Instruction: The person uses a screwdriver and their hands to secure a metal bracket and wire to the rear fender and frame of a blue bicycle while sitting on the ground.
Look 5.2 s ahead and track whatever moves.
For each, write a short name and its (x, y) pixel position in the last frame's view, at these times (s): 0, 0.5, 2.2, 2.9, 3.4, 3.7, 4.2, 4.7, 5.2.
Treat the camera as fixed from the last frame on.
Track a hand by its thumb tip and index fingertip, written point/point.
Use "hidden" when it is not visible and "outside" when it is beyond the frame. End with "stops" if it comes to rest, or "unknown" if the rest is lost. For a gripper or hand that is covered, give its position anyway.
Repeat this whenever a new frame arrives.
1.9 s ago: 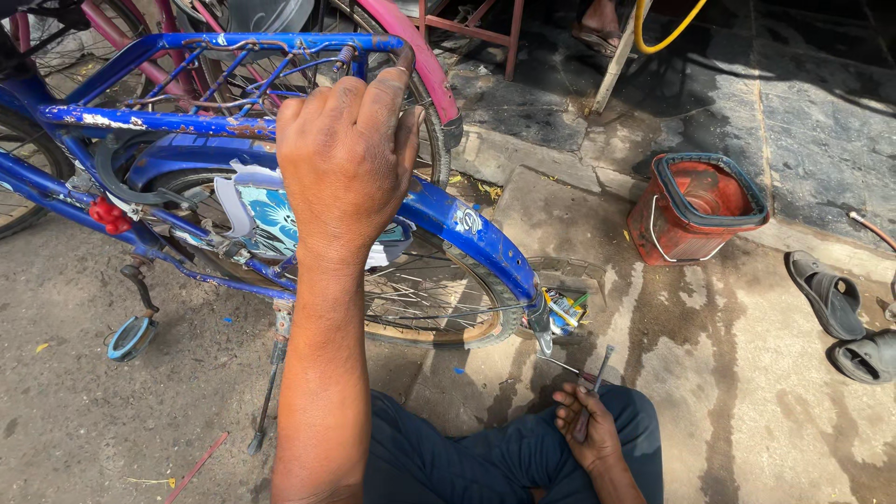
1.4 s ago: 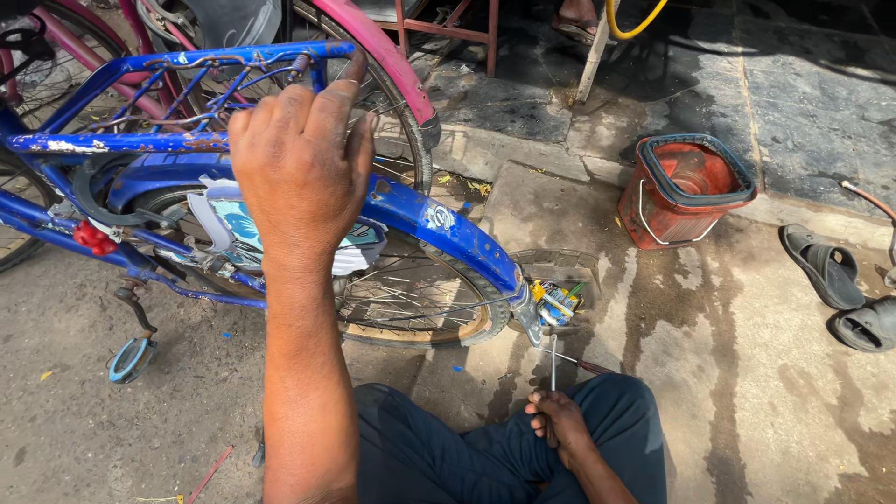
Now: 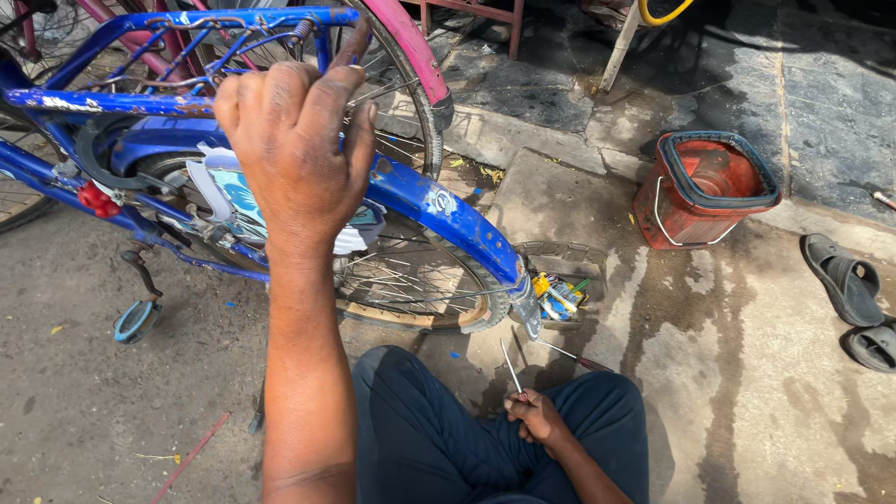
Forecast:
blue bicycle: (175, 175) (160, 171) (231, 216) stops
screwdriver with dark red handle: (518, 388) (502, 403) (542, 373) (523, 336) (541, 308) (479, 330) (527, 377) (537, 346) (529, 320)
left hand: (365, 116)/(349, 84) (362, 119)/(349, 90) (398, 248)/(388, 243) (494, 263)/(463, 249) (495, 254)/(459, 255) (497, 263)/(467, 250) (499, 274)/(464, 249) (508, 283)/(459, 262) (503, 269)/(469, 257)
right hand: (508, 403)/(507, 405) (499, 425)/(505, 422) (538, 401)/(537, 385) (531, 356)/(530, 330) (551, 316)/(550, 310) (460, 350)/(465, 330) (534, 406)/(525, 384) (544, 361)/(536, 344) (535, 334)/(526, 324)

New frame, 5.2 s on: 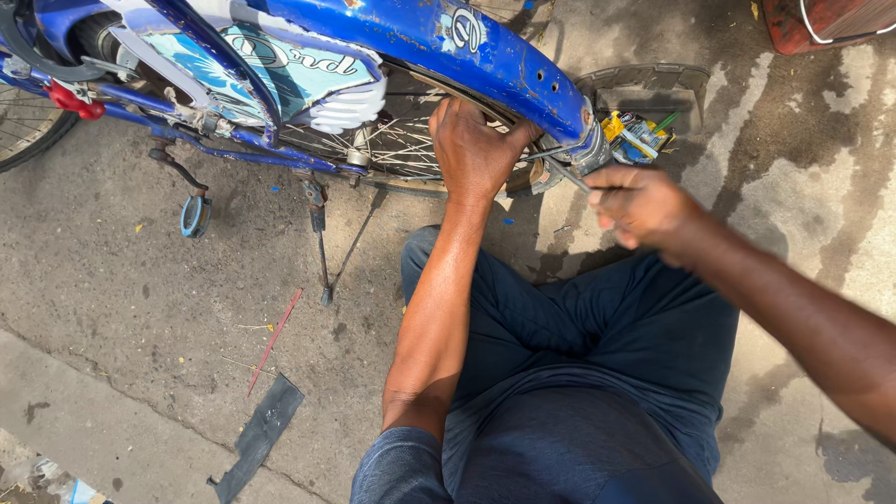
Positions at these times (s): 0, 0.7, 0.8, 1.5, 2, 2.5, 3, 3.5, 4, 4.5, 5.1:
screwdriver with dark red handle: (581, 186) (532, 204) (509, 212) (554, 199) (574, 210) stops
screwdriver with dark red handle: (659, 215) (659, 215) (659, 215) (659, 215) (659, 215) (647, 210) (635, 205) (624, 201) (740, 163) (645, 186) (565, 201)
left hand: (545, 125)/(500, 114) (549, 136)/(493, 110) (552, 140)/(495, 110) (544, 140)/(496, 117) (538, 128)/(492, 105) (516, 122)/(470, 91) (520, 126)/(475, 96) (517, 113)/(480, 83) (515, 107)/(485, 77) (458, 105)/(402, 69) (507, 87)/(463, 74)
right hand: (589, 202)/(579, 190) (530, 217)/(526, 197) (485, 219)/(477, 213) (578, 218)/(591, 208) (678, 157)/(672, 148) (642, 226)/(645, 212) (631, 208)/(642, 192) (632, 222)/(626, 217) (750, 217)/(734, 212) (677, 247)/(653, 197) (601, 243)/(585, 202)

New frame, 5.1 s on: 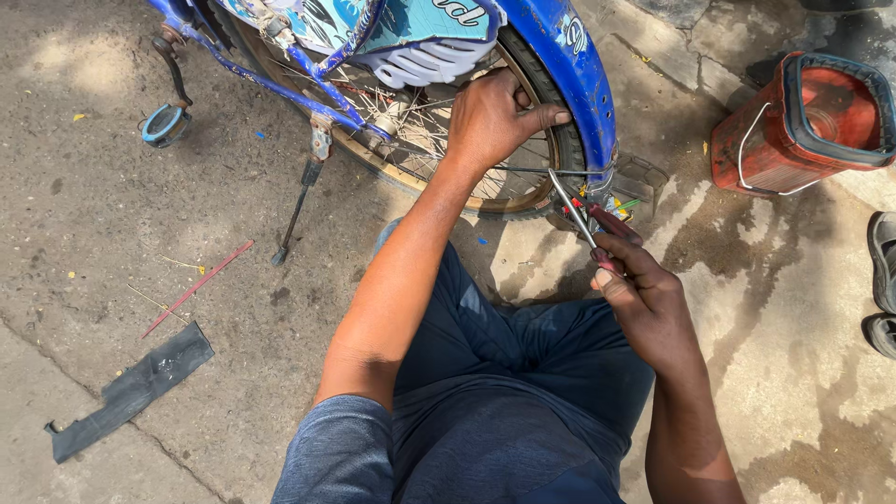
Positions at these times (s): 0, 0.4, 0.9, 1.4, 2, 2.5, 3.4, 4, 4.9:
screwdriver with dark red handle: (584, 228) (606, 202) (600, 176) (577, 188) (551, 200) (555, 179) (510, 176) (520, 173) (515, 181)
left hand: (567, 122)/(530, 99) (562, 111)/(522, 99) (565, 110)/(522, 100) (569, 106)/(524, 106) (566, 111)/(528, 107) (555, 112)/(521, 108) (519, 194)/(501, 84) (514, 192)/(511, 112) (511, 197)/(525, 124)
right hand: (602, 271)/(599, 235) (627, 248)/(616, 208) (637, 205)/(615, 191) (549, 211)/(564, 191) (532, 226)/(559, 191) (540, 230)/(550, 189) (461, 205)/(452, 191) (453, 204)/(460, 189) (586, 273)/(610, 231)

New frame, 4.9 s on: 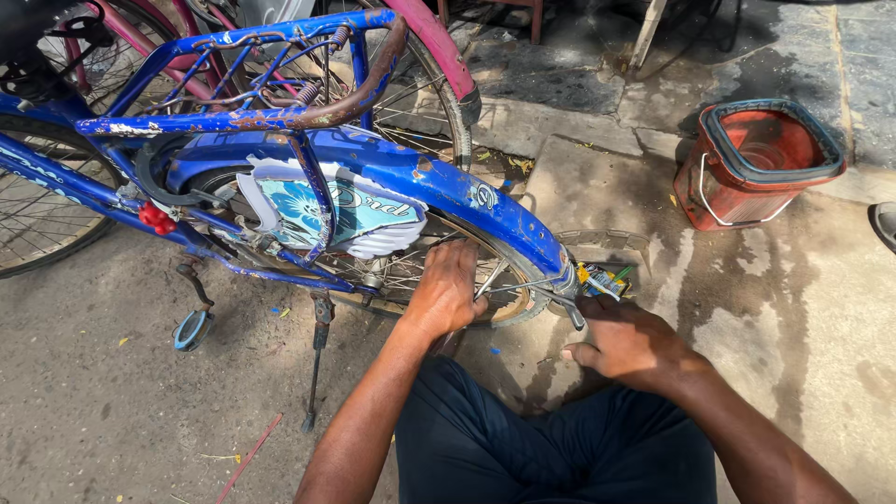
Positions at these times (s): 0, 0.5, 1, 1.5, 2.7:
screwdriver with dark red handle: (571, 305) (559, 303) (543, 305) (491, 283) (558, 350)
screwdriver with dark red handle: (480, 291) (476, 285) (485, 266) hidden (460, 313)
left hand: (487, 301)/(474, 239) (483, 294)/(466, 231) (486, 283)/(472, 230) (467, 248)/(471, 232) (488, 309)/(501, 285)
right hand: (577, 350)/(584, 303) (574, 319)/(558, 304) (544, 330)/(536, 318) (453, 293)/(452, 286) (538, 348)/(533, 354)

